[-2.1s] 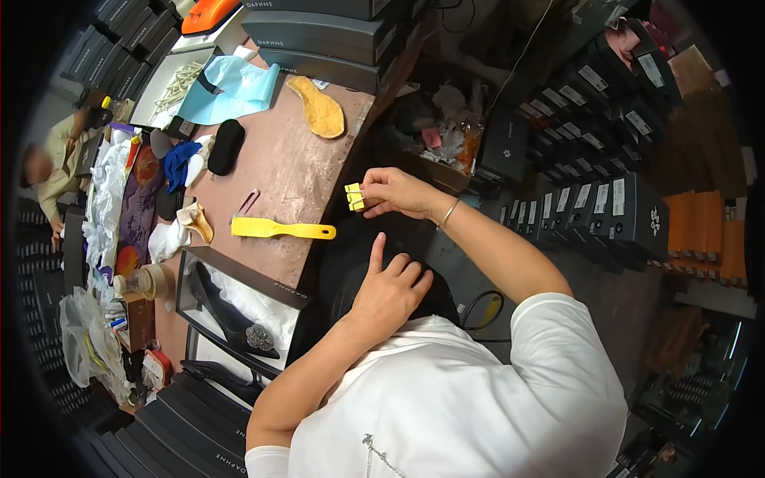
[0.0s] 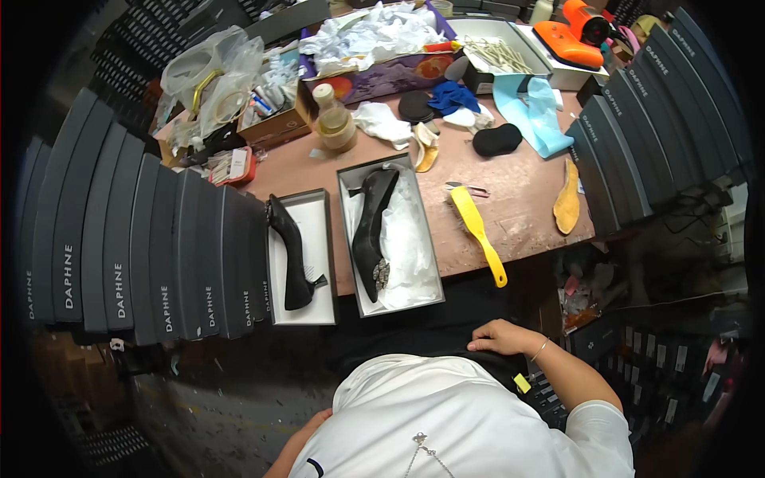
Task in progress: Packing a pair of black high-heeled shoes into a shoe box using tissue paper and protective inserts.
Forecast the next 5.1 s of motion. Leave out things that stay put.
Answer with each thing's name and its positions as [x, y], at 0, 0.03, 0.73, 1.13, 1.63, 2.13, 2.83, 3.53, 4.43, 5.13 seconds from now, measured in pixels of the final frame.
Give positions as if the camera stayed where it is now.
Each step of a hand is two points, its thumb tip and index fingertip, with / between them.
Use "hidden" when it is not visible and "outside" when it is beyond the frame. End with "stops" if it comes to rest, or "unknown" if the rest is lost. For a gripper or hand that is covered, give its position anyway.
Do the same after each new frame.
black high-heeled shoe with jeweled ornament: [369, 233] [369, 233] [369, 233] [371, 226] [402, 247] [399, 319] [378, 232] [380, 308] [328, 275] [320, 238]
black oval sponge pad: [496, 140] [496, 140] [496, 140] [496, 140] [496, 140] [496, 140] [423, 102] [364, 221] [355, 315] [388, 257]
left hand: [346, 415]/[352, 411] [345, 412]/[350, 407] [350, 405]/[353, 394] [350, 405]/[347, 398] [315, 261]/[319, 223] [368, 290]/[431, 301] [349, 194]/[392, 194] [348, 269]/[390, 263] [291, 227]/[332, 221] [333, 238]/[345, 226]
right hand: [468, 348]/[479, 348] [472, 351]/[482, 351] [456, 293]/[454, 278] [362, 258]/[377, 253] [452, 248]/[415, 240] [462, 210]/[456, 196] [422, 116]/[417, 105] [364, 280]/[369, 276] [358, 311]/[342, 304] [397, 272]/[390, 248]

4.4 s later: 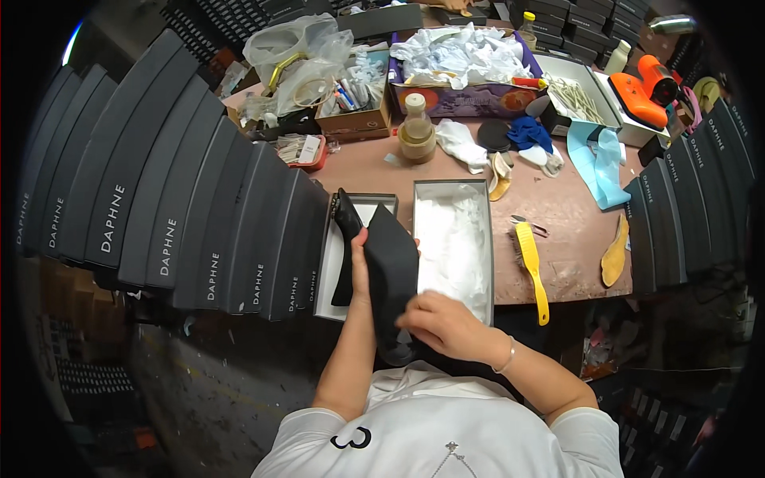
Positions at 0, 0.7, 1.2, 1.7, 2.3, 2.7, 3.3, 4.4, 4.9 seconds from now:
black high-heeled shoe with jeweled ornament: [390, 281] [392, 244] [385, 234] [413, 234] [445, 245] stops
black high-heeled shoe with jeweled ornament: [348, 239] [348, 239] [348, 239] [348, 239] [358, 229] [396, 235] [410, 272] [366, 252] [357, 236]
black oval sponge pad: [410, 325] [453, 276] [439, 298] [483, 278] [495, 135] [419, 200] [393, 305] [427, 310] [563, 213]
left hand: [360, 226]/[401, 229] [403, 247]/[414, 237] [383, 241]/[409, 223] [421, 247]/[419, 232] [369, 261]/[372, 245] [402, 282]/[420, 257] [403, 336]/[414, 299] [350, 245]/[393, 234] [356, 241]/[342, 227]
right hand: [412, 322]/[401, 313] [458, 292]/[455, 267] [455, 318]/[445, 302] [495, 293]/[491, 275] [502, 150]/[504, 134] [451, 181]/[442, 167] [415, 268]/[417, 265] [440, 325]/[424, 312] [478, 235]/[486, 195]

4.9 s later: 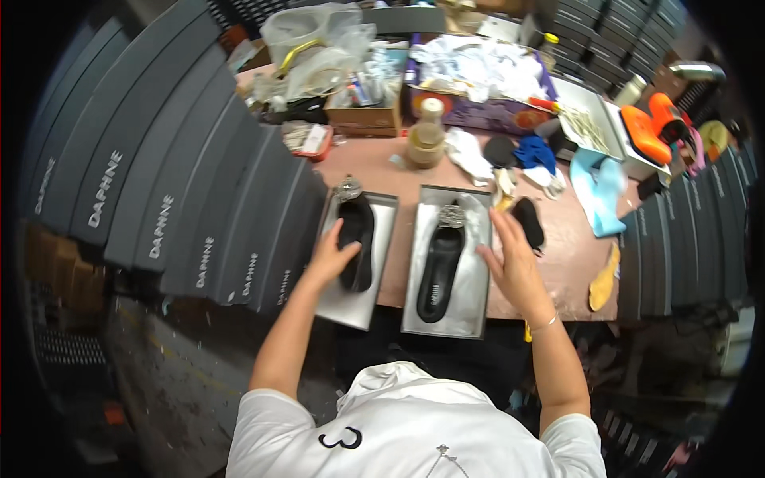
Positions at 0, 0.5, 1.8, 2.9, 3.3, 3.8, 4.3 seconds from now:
black high-heeled shoe with jeweled ornament: [441, 265] [441, 265] [441, 265] [441, 265] [441, 265] [441, 265] [313, 335]
black high-heeled shoe with jeweled ornament: [355, 235] [404, 219] [376, 262] [315, 323] [308, 310] [359, 218] [359, 218]
yellow-handled brush: [528, 331] [528, 331] [522, 267] [368, 282] [402, 354] [465, 259] [393, 365]
left hand: [352, 240]/[340, 224] [378, 268]/[374, 231] [378, 246]/[405, 244] [298, 256]/[326, 255] [307, 241]/[336, 242] [381, 308]/[406, 315] [395, 296]/[417, 303]
right hand: [481, 250]/[494, 212] [400, 288]/[407, 247] [515, 288]/[521, 261] [378, 321]/[364, 294] [408, 351]/[392, 315] [460, 283]/[478, 233] [421, 340]/[395, 330]

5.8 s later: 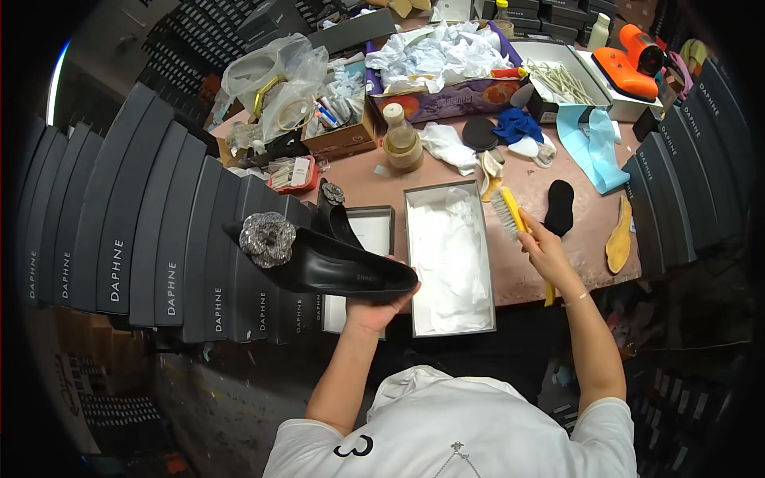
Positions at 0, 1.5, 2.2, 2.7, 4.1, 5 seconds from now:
black high-heeled shoe with jeweled ornament: [329, 263] [376, 281] [333, 276] stops
black high-heeled shoe with jeweled ornament: [336, 217] [444, 256] [350, 252] stops
white foam wrapping sheet: hidden hidden [442, 278] [450, 258] [405, 236] [429, 214]
white tissue paper: [451, 257] hidden [457, 247] [473, 229] [536, 150] [536, 150]
left hand: [359, 265]/[381, 258] [375, 300]/[409, 287] [414, 301]/[409, 274] [459, 249]/[463, 236] [401, 263]/[390, 240] [338, 276]/[321, 263]
right hand: [512, 246]/[512, 218] [468, 298]/[439, 273] [484, 251]/[473, 232] [487, 256]/[483, 224] [465, 249]/[456, 220] [576, 199]/[564, 185]

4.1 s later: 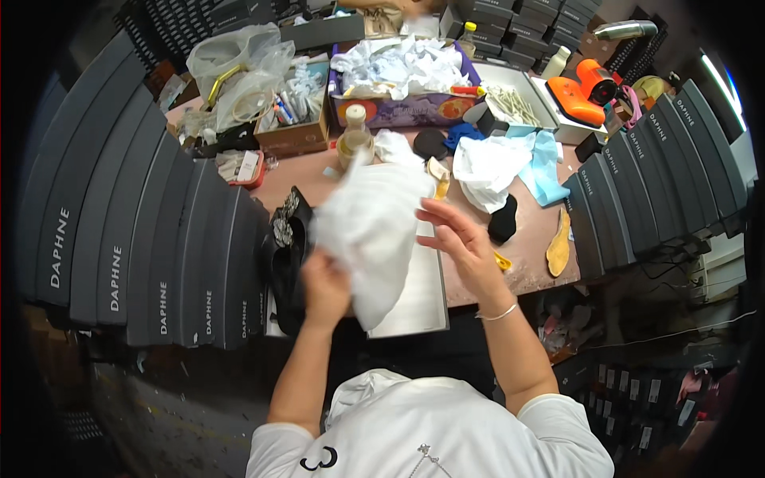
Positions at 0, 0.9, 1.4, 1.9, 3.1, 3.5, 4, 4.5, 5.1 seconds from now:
open gray shoe box: [410, 281] [410, 281] [410, 281] [410, 281] [400, 254] [403, 261] stops
white foam wrapping sheet: [368, 233] [393, 213] [429, 261] [446, 250] [402, 251] [421, 275] [397, 266] [411, 252] [412, 254]
white paper tag: hidden hidden hidden hidden hidden hidden hidden [238, 156] [251, 173]
left hand: [363, 260]/[351, 236] [291, 273]/[271, 259] [301, 341]/[292, 322] [452, 322]/[449, 278] [410, 270]/[404, 243] [416, 279]/[409, 255] [427, 285]/[417, 261] [434, 293]/[419, 261] [434, 294]/[421, 263]
right hand: [433, 246]/[421, 219] [531, 208]/[521, 195] [403, 298]/[375, 255] [369, 278]/[363, 242] [393, 219]/[389, 180] [249, 154]/[246, 153] [229, 156]/[224, 153] [238, 146]/[238, 142] [257, 160]/[257, 162]

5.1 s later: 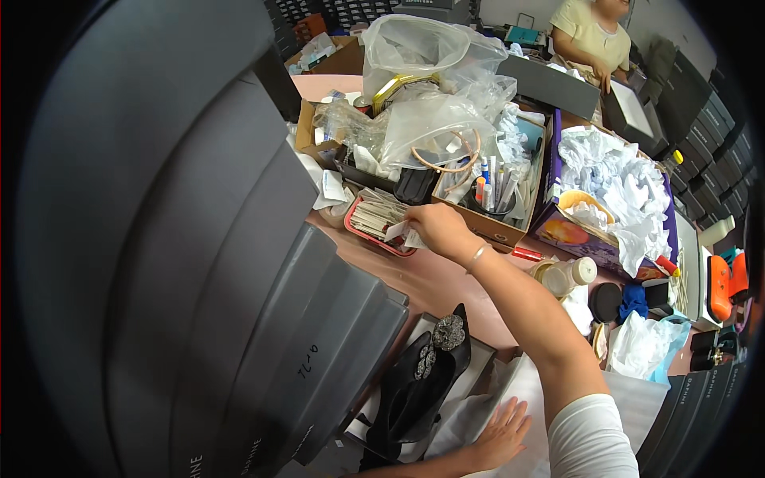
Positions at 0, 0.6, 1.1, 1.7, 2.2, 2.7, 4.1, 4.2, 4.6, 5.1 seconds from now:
white foam wrapping sheet: [524, 400] [547, 429] [528, 418] [539, 432] [539, 432] [533, 413] outside stops
white tissue paper: hidden hidden hidden hidden hidden [646, 264] [519, 420] [520, 431] [458, 379] [459, 396]
white tissue paper: hidden hidden hidden hidden hidden hidden [564, 424] [561, 428] [585, 385] [672, 342]
white paper tag: [397, 231] [461, 338] [507, 417] stops
small printed packet: [412, 238] [552, 433] [532, 435] stops
left hand: [520, 447]/[528, 416] outside/[498, 465] [481, 407]/[486, 384] unknown
right hand: [413, 223]/[411, 223] [563, 406]/[566, 392] [538, 446]/[560, 418] [560, 452]/[583, 431] [557, 464]/[570, 450] [644, 269]/[649, 247] [590, 438]/[583, 421] [568, 445]/[567, 420] [635, 392]/[637, 380] [605, 378]/[642, 311]

